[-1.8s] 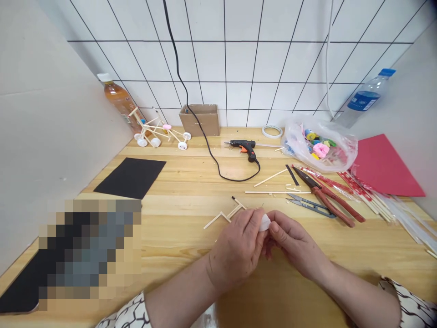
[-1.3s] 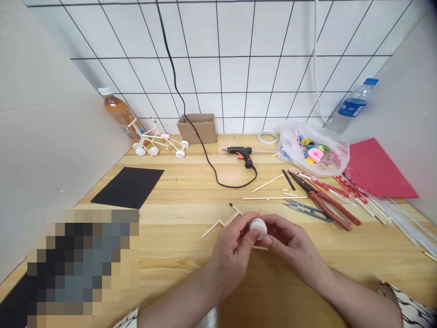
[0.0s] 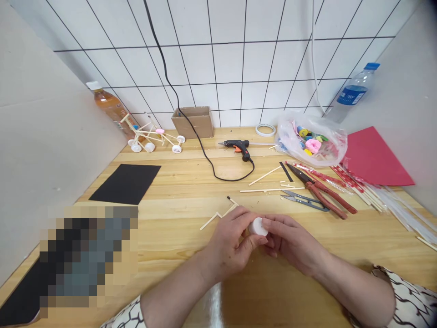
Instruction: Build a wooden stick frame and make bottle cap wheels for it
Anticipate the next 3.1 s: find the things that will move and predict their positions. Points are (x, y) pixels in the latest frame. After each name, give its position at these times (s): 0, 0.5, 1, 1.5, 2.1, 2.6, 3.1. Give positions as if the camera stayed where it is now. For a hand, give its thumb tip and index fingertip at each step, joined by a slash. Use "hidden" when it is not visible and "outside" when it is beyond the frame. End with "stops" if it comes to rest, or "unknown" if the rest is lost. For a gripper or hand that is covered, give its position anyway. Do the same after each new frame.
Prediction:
white bottle cap: (253, 228) (257, 225) (254, 224) (252, 218) (250, 223) (256, 227) (256, 228)
white bottle cap: (260, 227) (263, 223) (259, 221) (266, 217) (299, 150) (313, 152) (324, 153)
left hand: (265, 236)/(267, 225) (270, 240)/(263, 215) (264, 232)/(262, 222) (264, 228)/(260, 214) (261, 234)/(251, 220) (270, 238)/(257, 225) (269, 239)/(256, 224)
right hand: (263, 221)/(261, 234) (264, 215)/(254, 226) (260, 221)/(258, 223) (268, 211)/(263, 220) (301, 151)/(295, 154) (303, 151)/(305, 146) (284, 154)/(285, 148)

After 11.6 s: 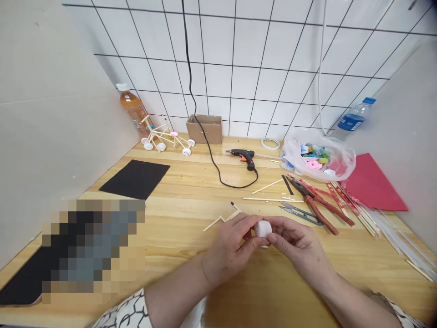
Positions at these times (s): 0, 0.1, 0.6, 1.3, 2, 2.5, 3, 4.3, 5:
left hand: (266, 240)/(266, 222) (265, 239)/(266, 223) (265, 239)/(266, 223) (264, 238)/(265, 229) (264, 238)/(262, 230) (263, 238)/(263, 230) (263, 236)/(261, 232) (260, 233)/(261, 229) (263, 225)/(266, 231)

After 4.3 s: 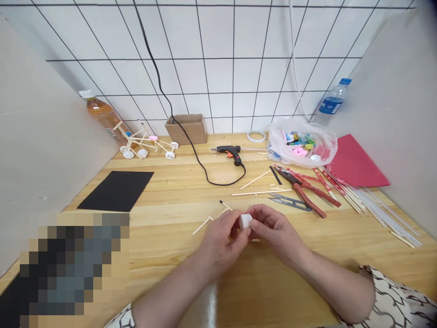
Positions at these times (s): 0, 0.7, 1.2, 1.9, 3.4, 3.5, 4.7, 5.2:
right hand: (251, 222)/(248, 217) (250, 229)/(245, 219) (251, 231)/(245, 223) stops

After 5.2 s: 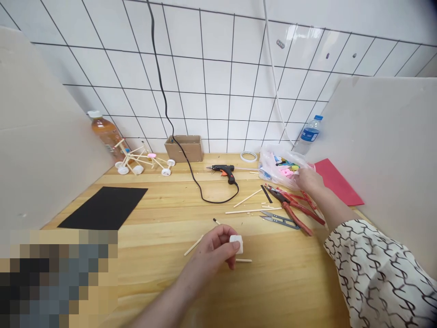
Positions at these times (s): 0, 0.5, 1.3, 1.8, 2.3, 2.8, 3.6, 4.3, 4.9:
white bottle cap: (234, 242) (229, 237) (233, 240) (233, 239) (232, 239) (229, 240) (225, 246) (226, 251) (227, 254)
white bottle cap: hidden (267, 201) (251, 241) (254, 240) (252, 239) (251, 242) (249, 245) (243, 253) (240, 245)
white bottle cap: (240, 244) (236, 237) (239, 241) (242, 241) (241, 240) (243, 242) (240, 247) (243, 253) (240, 247)
left hand: (242, 241)/(238, 241) (237, 237)/(238, 231) (246, 249)/(241, 236) (245, 249)/(241, 233) (245, 249)/(241, 233) (244, 248)/(239, 237) (248, 253)/(239, 243) (249, 260)/(254, 252) (244, 255)/(246, 243)

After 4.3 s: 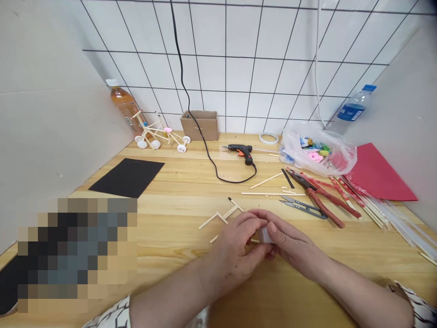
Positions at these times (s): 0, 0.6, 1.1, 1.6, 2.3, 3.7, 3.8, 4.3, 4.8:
white bottle cap: (269, 234) (265, 226) (266, 225) (266, 229) (267, 224) (265, 223) (265, 223) (275, 227) (272, 236)
white bottle cap: (263, 235) (260, 228) (261, 226) (261, 232) (262, 223) (257, 225) (257, 225) (269, 222) (265, 232)
left hand: (270, 244)/(276, 235) (265, 237)/(268, 225) (259, 235)/(266, 219) (259, 237)/(268, 224) (261, 226)/(271, 217) (262, 235)/(264, 222) (264, 236)/(265, 222) (261, 223)/(264, 218) (276, 244)/(278, 229)
right hand: (268, 223)/(249, 214) (269, 223)/(256, 216) (268, 228)/(262, 224) (267, 232)/(265, 229) (268, 217)/(265, 223) (262, 227)/(255, 222) (261, 226)/(253, 222) (277, 222)/(261, 216) (273, 227)/(257, 225)

